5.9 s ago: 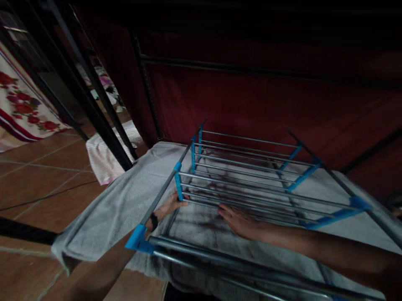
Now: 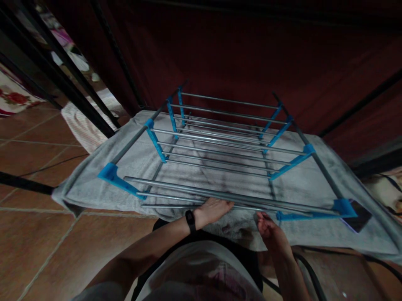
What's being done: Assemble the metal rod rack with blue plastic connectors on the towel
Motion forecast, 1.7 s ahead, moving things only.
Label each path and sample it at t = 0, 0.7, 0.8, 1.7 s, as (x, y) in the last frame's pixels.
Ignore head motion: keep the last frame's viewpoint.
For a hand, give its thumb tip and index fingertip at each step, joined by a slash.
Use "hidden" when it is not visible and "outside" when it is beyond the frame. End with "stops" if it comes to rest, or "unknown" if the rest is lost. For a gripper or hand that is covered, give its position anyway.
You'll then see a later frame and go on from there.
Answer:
left hand: (223, 209)/(233, 207) (225, 206)/(229, 206) (225, 205)/(229, 203) (219, 204)/(224, 200)

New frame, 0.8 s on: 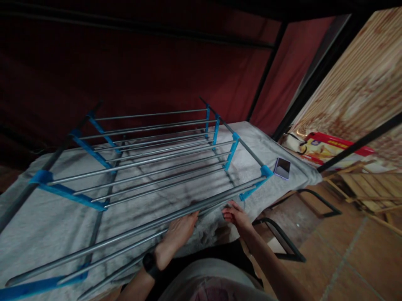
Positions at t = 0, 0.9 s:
silver metal rod: (168, 238) (179, 232)

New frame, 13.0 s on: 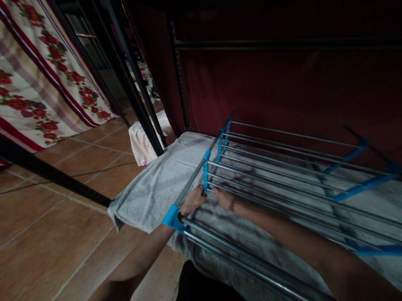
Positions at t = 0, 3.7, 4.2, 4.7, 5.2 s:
metal rod rack with blue connectors: (276, 201) (284, 213) stops
silver metal rod: (245, 269) (245, 269) (278, 280) (277, 281) (280, 286)
left hand: (203, 196)/(207, 194) (183, 238)/(188, 233) (189, 239)/(193, 227) stops
right hand: (218, 196)/(213, 195) outside/(251, 290) (238, 272)/(226, 255) (232, 259)/(227, 252) (233, 263)/(227, 252)

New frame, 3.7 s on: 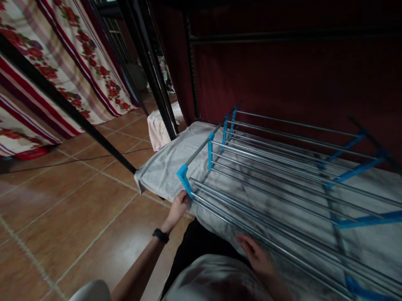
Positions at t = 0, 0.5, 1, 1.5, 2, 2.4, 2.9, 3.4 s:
metal rod rack with blue connectors: (273, 188) (275, 190) (274, 189) (274, 189) (271, 188) (271, 187) (266, 177) (266, 177)
silver metal rod: (261, 240) (261, 236) (260, 238) (262, 241) (260, 236) (254, 233) (244, 224) (245, 224)
left hand: (188, 200)/(193, 198) (193, 202)/(197, 195) (194, 202)/(196, 196) (194, 202)/(197, 196) (194, 201)/(197, 196) (194, 200)/(195, 194) (199, 215)/(206, 205) (241, 234)/(260, 240)
right hand: (245, 245)/(238, 239) (229, 227)/(221, 215) (226, 219)/(223, 215) (227, 221)/(223, 214) (225, 220)/(221, 215) (225, 221)/(219, 212) (229, 232)/(221, 225) (310, 277)/(296, 269)

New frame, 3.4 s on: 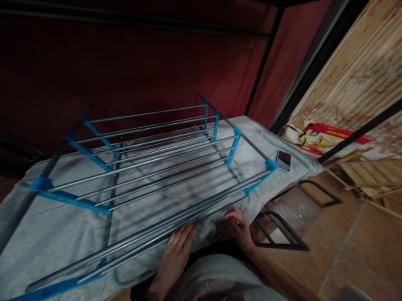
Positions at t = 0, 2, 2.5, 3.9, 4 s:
silver metal rod: (179, 233) (192, 227) (181, 230) (174, 234) (174, 234)
left hand: (183, 245)/(198, 230) (216, 218)/(223, 209) (215, 216)/(225, 206) (214, 214)/(225, 201) (214, 214)/(225, 201)

